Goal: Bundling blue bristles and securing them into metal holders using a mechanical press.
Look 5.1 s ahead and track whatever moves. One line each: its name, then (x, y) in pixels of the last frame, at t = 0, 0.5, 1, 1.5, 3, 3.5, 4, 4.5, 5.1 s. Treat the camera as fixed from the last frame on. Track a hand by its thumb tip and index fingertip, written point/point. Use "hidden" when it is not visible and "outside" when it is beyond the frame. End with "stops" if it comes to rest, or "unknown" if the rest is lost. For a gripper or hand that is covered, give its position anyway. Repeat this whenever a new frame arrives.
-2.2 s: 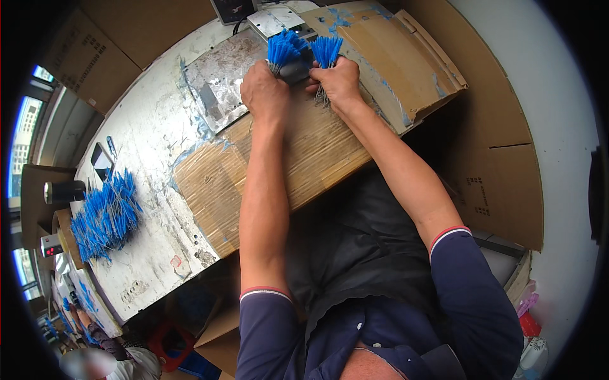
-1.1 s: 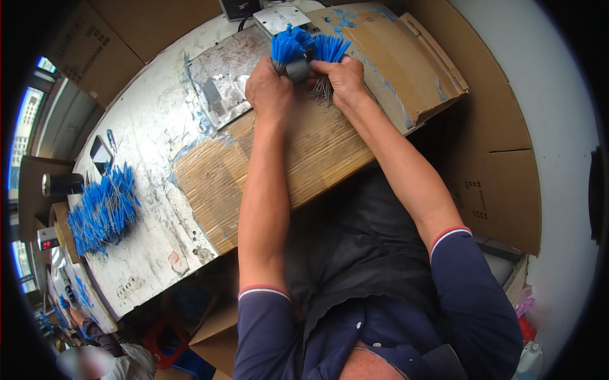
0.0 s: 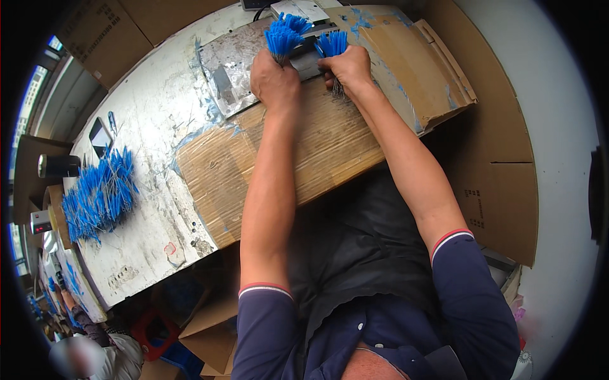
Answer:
large bunch of blue wire brushes: (284, 40) (291, 41) (305, 45) (290, 42) (301, 47) (275, 42) (275, 42) (301, 44) (305, 45)
small bunch of blue wire brushes: (333, 53) (339, 51) (352, 53) (352, 58) (344, 60) (339, 56) (337, 51) (345, 54) (350, 56)
left hand: (283, 60)/(276, 57) (286, 59)/(281, 58) (293, 62)/(289, 60) (288, 57)/(282, 58) (284, 69)/(284, 63) (275, 59)/(270, 61) (275, 58)/(268, 59) (288, 65)/(285, 60) (288, 68)/(289, 61)
right hand: (319, 62)/(327, 61) (318, 55)/(326, 58) (334, 50)/(339, 54) (335, 60)/(337, 62) (330, 64)/(334, 65) (319, 63)/(328, 61) (318, 57)/(326, 57) (328, 55)/(327, 54) (332, 59)/(332, 56)

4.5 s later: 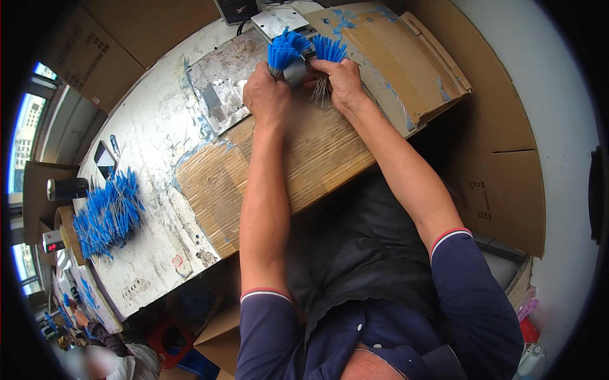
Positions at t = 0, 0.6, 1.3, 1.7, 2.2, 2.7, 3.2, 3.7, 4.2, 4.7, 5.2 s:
large bunch of blue wire brushes: (285, 53) (288, 54) (254, 53) (270, 53) (277, 53) (271, 54) (263, 54) (278, 55) (283, 56) (257, 53) (263, 53)
left hand: (274, 76)/(271, 71) (274, 79)/(274, 71) (261, 63)/(254, 64) (268, 70)/(263, 70) (270, 74)/(267, 73) (264, 74)/(260, 73) (262, 71)/(257, 72) (270, 75)/(266, 73) (273, 72)/(265, 72) (261, 69)/(255, 67) (265, 66)/(258, 63)
right hand: (310, 61)/(310, 60) (315, 65)/(315, 62) (307, 66)/(310, 68) (309, 62)/(311, 64) (313, 69)/(318, 66) (311, 73)/(317, 72) (302, 65)/(309, 67) (310, 64)/(315, 63) (310, 77)/(313, 72) (305, 67)/(312, 66) (303, 62)/(309, 62)

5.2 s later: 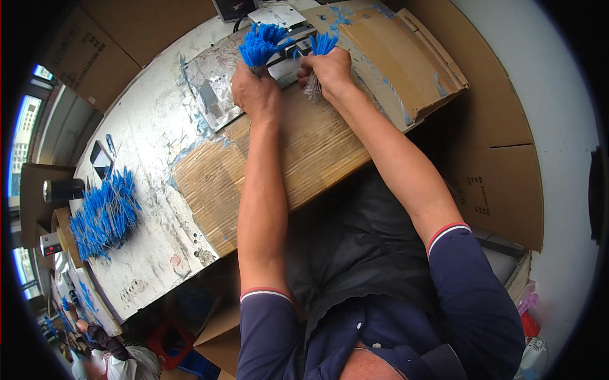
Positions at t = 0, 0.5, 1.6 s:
right hand: (300, 58)/(306, 58) (310, 55)/(311, 57) (308, 66)/(313, 69)

